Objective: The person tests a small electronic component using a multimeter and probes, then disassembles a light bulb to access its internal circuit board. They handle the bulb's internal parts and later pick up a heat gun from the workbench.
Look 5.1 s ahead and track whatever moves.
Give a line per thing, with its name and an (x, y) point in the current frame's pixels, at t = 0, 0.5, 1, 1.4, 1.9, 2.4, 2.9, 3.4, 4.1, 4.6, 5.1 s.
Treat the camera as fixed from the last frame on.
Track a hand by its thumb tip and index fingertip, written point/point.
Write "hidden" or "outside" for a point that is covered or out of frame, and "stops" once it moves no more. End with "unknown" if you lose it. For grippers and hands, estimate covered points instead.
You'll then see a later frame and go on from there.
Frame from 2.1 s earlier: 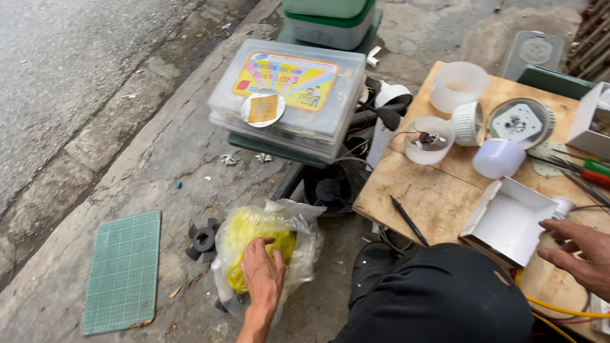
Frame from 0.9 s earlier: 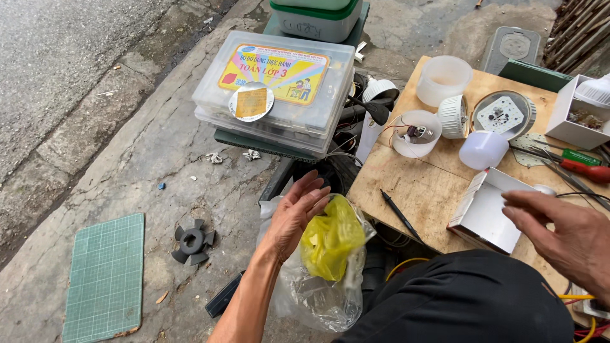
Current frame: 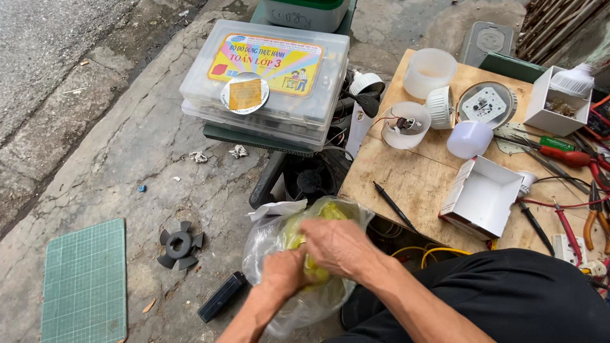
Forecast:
clear plastic bag with yellow inner bag: (305, 262) (307, 251) (313, 255) (308, 264) (322, 258) (322, 258) hidden hidden hidden hidden hidden
white LED bulb with exposed circuit board: hidden (311, 233) (319, 229) (314, 232) (345, 215) (502, 169) (595, 118) outside (607, 124) stops
left hand: (325, 279)/(308, 255) (280, 251)/(290, 232) (316, 240)/(314, 230) (305, 227)/(308, 219) (328, 212)/(341, 203) (492, 161)/(503, 163) (591, 123)/(574, 100) outside/(604, 100) (602, 123)/(594, 102) (604, 123)/(592, 106) (600, 125)/(597, 104)
right hand: (313, 234)/(304, 238) (354, 238)/(339, 194) (351, 236)/(342, 210) (351, 233)/(343, 210) (422, 187)/(409, 171) (501, 208)/(517, 140) (572, 146)/outside (584, 152)/outside (574, 151)/outside (571, 151)/outside (573, 150)/outside

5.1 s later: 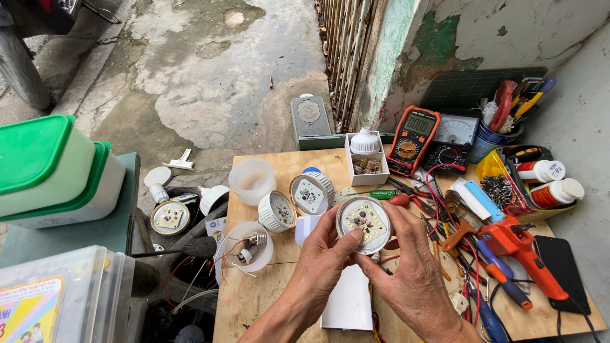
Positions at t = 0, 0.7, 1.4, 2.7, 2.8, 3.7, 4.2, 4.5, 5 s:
left hand: (359, 232)/(356, 201) (355, 236)/(352, 201) (352, 236)/(349, 202) (350, 229)/(350, 214) (350, 230)/(350, 214) (357, 222)/(348, 203) (338, 214)/(350, 206) (328, 216)/(343, 215) (329, 214)/(346, 212)
right hand: (358, 255)/(385, 202) (358, 254)/(388, 200) (357, 257)/(387, 203) (353, 258)/(380, 203) (353, 258)/(380, 203) (354, 259)/(386, 202) (354, 260)/(383, 203) (347, 266)/(377, 205) (370, 248)/(370, 211)

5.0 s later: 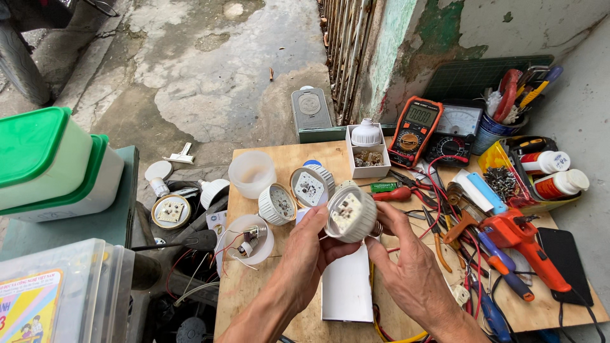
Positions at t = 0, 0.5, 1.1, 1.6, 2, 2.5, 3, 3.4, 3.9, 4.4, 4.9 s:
white LED bulb with exposed circuit board: (352, 214) (361, 216) (359, 218) (358, 218) (358, 220) (356, 222) (355, 225) stops
left hand: (327, 206)/(345, 204) (333, 204)/(346, 194) (333, 204)/(347, 193) (332, 205)/(347, 193) (331, 207)/(346, 192) (331, 209)/(346, 196) (337, 220)/(341, 207) (338, 217)/(340, 210) (337, 217)/(340, 208) (337, 218)/(339, 208) (335, 222)/(340, 214)
right hand: (369, 240)/(370, 203) (355, 248)/(380, 193) (356, 252)/(380, 195) (354, 252)/(378, 196) (356, 253)/(378, 196) (354, 255)/(374, 198) (354, 257)/(372, 198) (354, 259)/(372, 200) (355, 259)/(373, 199) (355, 259)/(372, 199) (352, 261)/(369, 203)

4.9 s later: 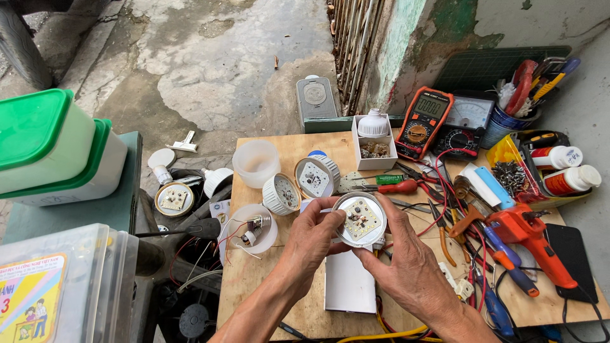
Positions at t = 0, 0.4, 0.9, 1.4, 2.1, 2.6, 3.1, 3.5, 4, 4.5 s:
white LED bulb with exposed circuit board: (359, 220) (359, 221) (364, 216) (365, 217) (364, 218) (362, 218) (363, 218) (362, 218) (363, 219) (350, 241)
left hand: (341, 213)/(347, 205) (342, 216)/(348, 206) (352, 227)/(355, 198) (353, 234)/(356, 198) (357, 235)/(355, 199) (359, 233)/(352, 201) (358, 234)/(354, 200) (354, 238)/(354, 197) (352, 239)/(357, 199) (359, 254)/(346, 220)
right hand: (358, 252)/(377, 195) (357, 253)/(377, 195) (362, 252)/(382, 191) (362, 252)/(383, 192) (361, 252)/(382, 194) (360, 251)/(381, 194) (361, 251)/(381, 193) (360, 251)/(382, 193) (361, 251)/(382, 195) (342, 269)/(361, 216)

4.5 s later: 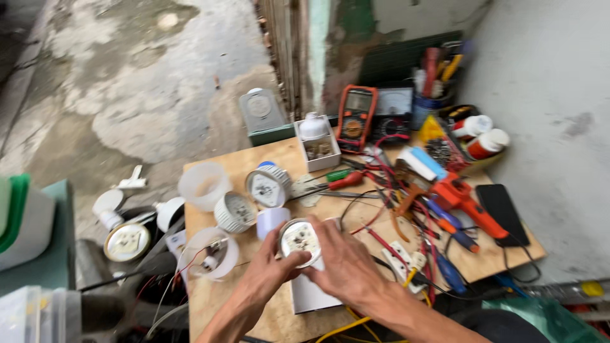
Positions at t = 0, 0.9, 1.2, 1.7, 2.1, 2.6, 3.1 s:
white LED bulb with exposed circuit board: (300, 243) (300, 275) (303, 270) (309, 268) (307, 259) (273, 223) (261, 194)
orange heat gun: (461, 200) (456, 198) (469, 190) (570, 157) (395, 137) (361, 150) (373, 154)
left hand: (307, 253)/(294, 224) (323, 283)/(282, 261) (323, 280)/(279, 254) (329, 277)/(289, 254) (326, 269)/(286, 246) (296, 229)/(249, 214) (277, 192)/(244, 192)
right hand: (299, 271)/(307, 217) (456, 219)/(458, 215) (466, 210)/(469, 213) (554, 173)/(509, 168) (370, 160)/(370, 157) (341, 170)/(339, 165) (352, 174)/(353, 173)

